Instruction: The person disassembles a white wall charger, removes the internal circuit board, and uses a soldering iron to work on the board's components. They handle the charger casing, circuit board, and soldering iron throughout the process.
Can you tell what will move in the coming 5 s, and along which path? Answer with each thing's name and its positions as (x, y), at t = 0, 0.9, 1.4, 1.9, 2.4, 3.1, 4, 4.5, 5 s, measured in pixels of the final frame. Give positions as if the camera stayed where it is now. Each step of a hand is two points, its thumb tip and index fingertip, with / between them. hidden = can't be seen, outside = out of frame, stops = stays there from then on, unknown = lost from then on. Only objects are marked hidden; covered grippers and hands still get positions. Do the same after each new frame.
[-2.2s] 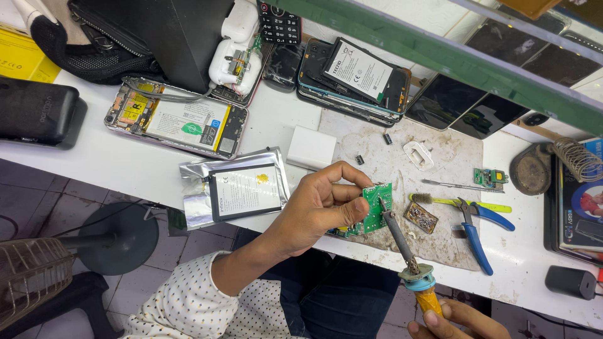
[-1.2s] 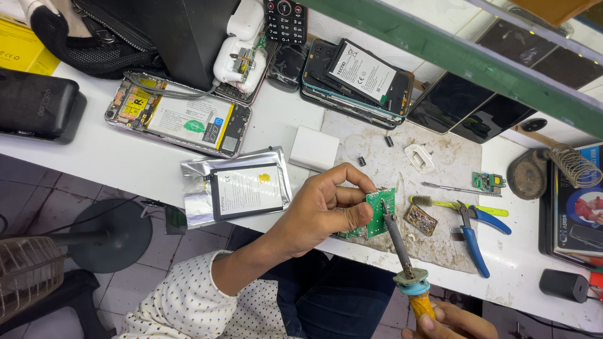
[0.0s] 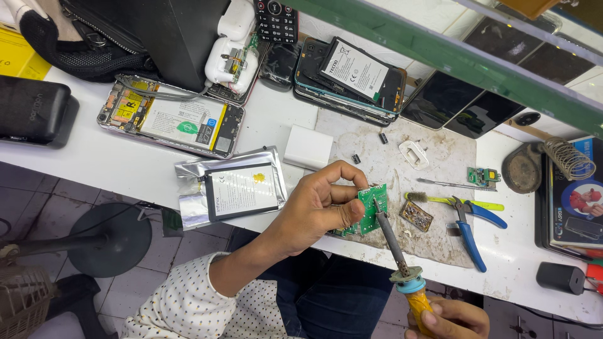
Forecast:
soldering iron with yellow and blue handle: (409, 281) (446, 282) (453, 279) (415, 290) (413, 288) stops
left hand: (364, 207)/(365, 193) (372, 221)/(373, 202) (371, 216)/(376, 198) (365, 207)/(373, 192) (366, 207)/(372, 193) (366, 206)/(371, 189) (366, 207)/(373, 189) (367, 207)/(372, 183) (367, 205)/(374, 176)
right hand: (421, 321)/(434, 311) (441, 329)/(454, 328) (455, 331)/(466, 328) (433, 328)/(426, 317) (430, 325)/(424, 316) (431, 323)/(423, 313) (428, 321)/(422, 313) (429, 325)/(422, 314) (433, 322)/(428, 310)

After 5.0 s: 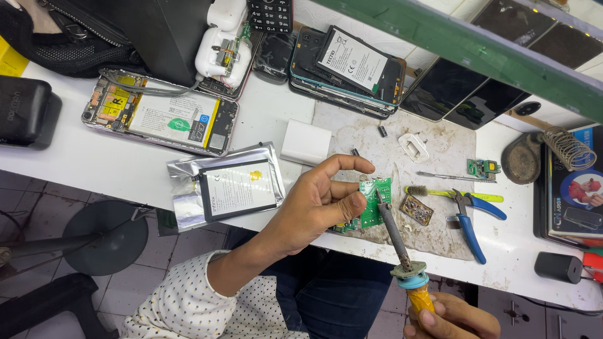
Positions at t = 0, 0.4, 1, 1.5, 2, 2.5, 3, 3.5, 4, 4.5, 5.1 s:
green circuit board with two USB ports: (375, 202) (376, 203) (375, 203) (364, 191) (365, 194) (364, 196) (366, 201) (359, 198) (360, 199) (359, 199) (387, 224)
soldering iron with yellow and blue handle: (412, 276) (413, 276) (413, 276) (415, 265) (402, 262) (400, 263) (409, 271) (405, 266) (399, 266) (396, 265) (519, 284)
left hand: (367, 200)/(373, 170) (365, 201)/(371, 170) (365, 200)/(371, 169) (355, 189)/(350, 151) (353, 191)/(352, 156) (354, 193)/(353, 157) (354, 192)/(350, 154) (351, 196)/(347, 165) (351, 198)/(347, 166) (351, 197)/(346, 166) (393, 250)/(373, 185)
right hand: (431, 313)/(426, 301) (433, 312)/(426, 303) (433, 313)/(427, 300) (417, 309)/(427, 314) (395, 303)/(398, 313) (394, 302)/(397, 312) (422, 315)/(427, 314) (401, 313)/(409, 317) (396, 312)/(401, 317) (394, 310)/(397, 317) (511, 317)/(529, 308)

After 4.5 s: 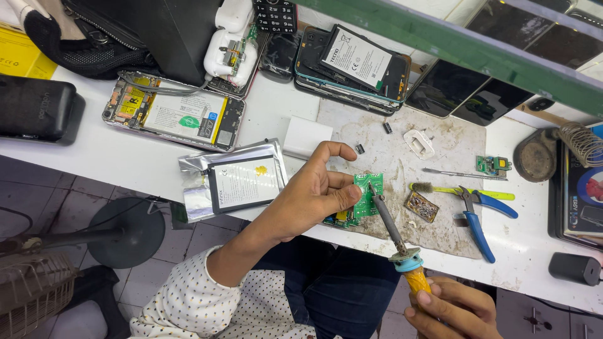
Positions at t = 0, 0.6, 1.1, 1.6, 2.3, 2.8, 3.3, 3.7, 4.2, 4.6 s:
green circuit board with two USB ports: (367, 194) (393, 218) (418, 241) (415, 248) (403, 248) (393, 250) (373, 218) (356, 208) (312, 224) (305, 227)
soldering iron with yellow and blue handle: (407, 261) (536, 282) (492, 196) (497, 196) (503, 211) (490, 208) (499, 235) (373, 287) (353, 291) (339, 300)
left hand: (358, 191)/(354, 161) (399, 244)/(379, 179) (412, 271)/(408, 232) (399, 258)/(406, 222) (388, 243)/(401, 228) (382, 249)/(381, 235) (361, 220)/(364, 208) (343, 214)/(346, 202) (303, 231)/(299, 218) (294, 233)/(292, 221)
right hand: (404, 306)/(407, 313) (528, 316)/(547, 308) (425, 290)/(480, 259) (404, 256)/(481, 255) (397, 260)/(477, 267) (391, 267)/(471, 263) (484, 305)/(492, 270) (412, 305)/(373, 303) (364, 326)/(389, 298) (351, 331)/(371, 309)

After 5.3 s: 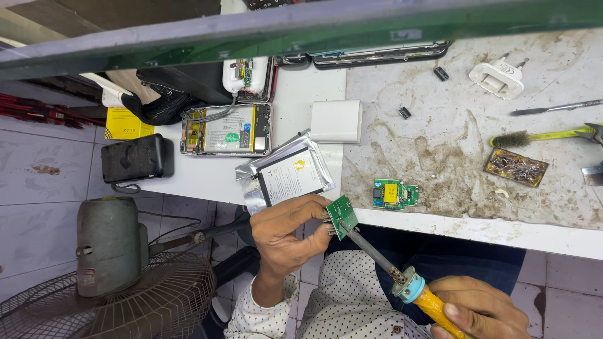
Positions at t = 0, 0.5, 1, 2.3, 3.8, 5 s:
green circuit board with two USB ports: (342, 217) (342, 219) (337, 217) (335, 218) (332, 223) (332, 225)
soldering iron with yellow and blue handle: (409, 285) (407, 285) (401, 283) (398, 282) (406, 270) (401, 284)
left hand: (334, 222)/(328, 215) (333, 224)/(327, 216) (333, 225)/(321, 208) (331, 230)/(320, 210) (325, 229)/(319, 211) (325, 232)/(318, 214)
right hand: (426, 319)/(445, 296) (422, 320)/(441, 305) (420, 314)/(435, 300) (417, 317)/(430, 306) (443, 301)/(447, 272) (430, 309)/(438, 287)

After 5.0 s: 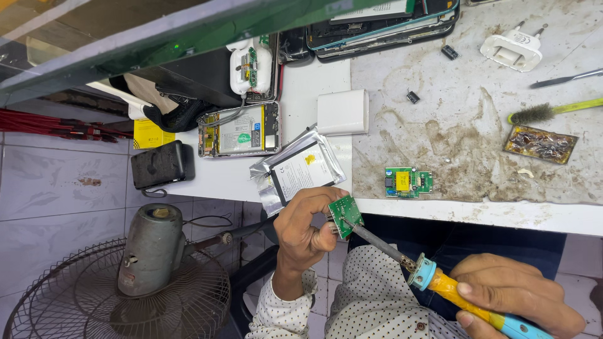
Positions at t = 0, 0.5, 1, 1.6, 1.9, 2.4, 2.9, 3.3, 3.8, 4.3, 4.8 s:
green circuit board with two USB ports: (346, 216) (344, 218) (345, 218) (346, 219) (346, 218) (344, 227) (402, 247) (408, 256) (421, 239) (409, 231) (407, 225)
soldering iron with yellow and blue handle: (423, 273) (433, 261) (432, 262) (430, 268) (433, 266) (446, 241) (412, 178) (430, 188) (500, 136) (503, 140) (547, 140)
left hand: (337, 222)/(333, 205) (334, 225)/(331, 208) (335, 222)/(332, 208) (336, 225)/(333, 208) (335, 226)/(334, 208) (329, 232)/(334, 215) (388, 260)/(381, 227) (391, 261)/(382, 232) (415, 265)/(403, 226) (401, 251)/(397, 224) (379, 242)/(388, 203)
right hand: (456, 299)/(463, 276) (478, 299)/(472, 279) (477, 288)/(478, 258) (467, 305)/(467, 286) (469, 306)/(464, 282) (524, 276)/(502, 239) (399, 270)/(434, 238) (401, 283)/(454, 253) (439, 260)/(517, 200) (423, 245)/(513, 205) (402, 247)/(501, 218)

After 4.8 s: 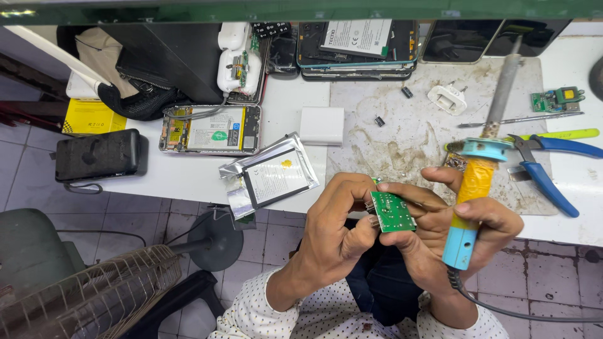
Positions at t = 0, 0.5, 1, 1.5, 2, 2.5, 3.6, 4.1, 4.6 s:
green circuit board with two USB ports: (392, 212) (389, 172) (379, 163) (377, 168) stops
soldering iron with yellow and blue handle: (485, 150) (510, 194) (429, 233) (419, 231) (417, 234) (413, 231) (427, 224) (429, 226) (441, 226)
left hand: (377, 221)/(374, 198) (384, 179)/(381, 164) (369, 169)/(366, 152) (372, 176)/(361, 158) (370, 176)/(361, 161) (371, 177)/(360, 161) (376, 174)/(364, 158) (375, 174)/(365, 159) (371, 175)/(368, 159)
right hand: (386, 231)/(457, 203) (530, 253)/(527, 220) (445, 259)/(457, 239) (430, 254)/(445, 235) (431, 258)/(443, 237) (429, 252)/(436, 234) (442, 249)/(447, 223) (444, 251)/(449, 225) (459, 252)/(460, 230)

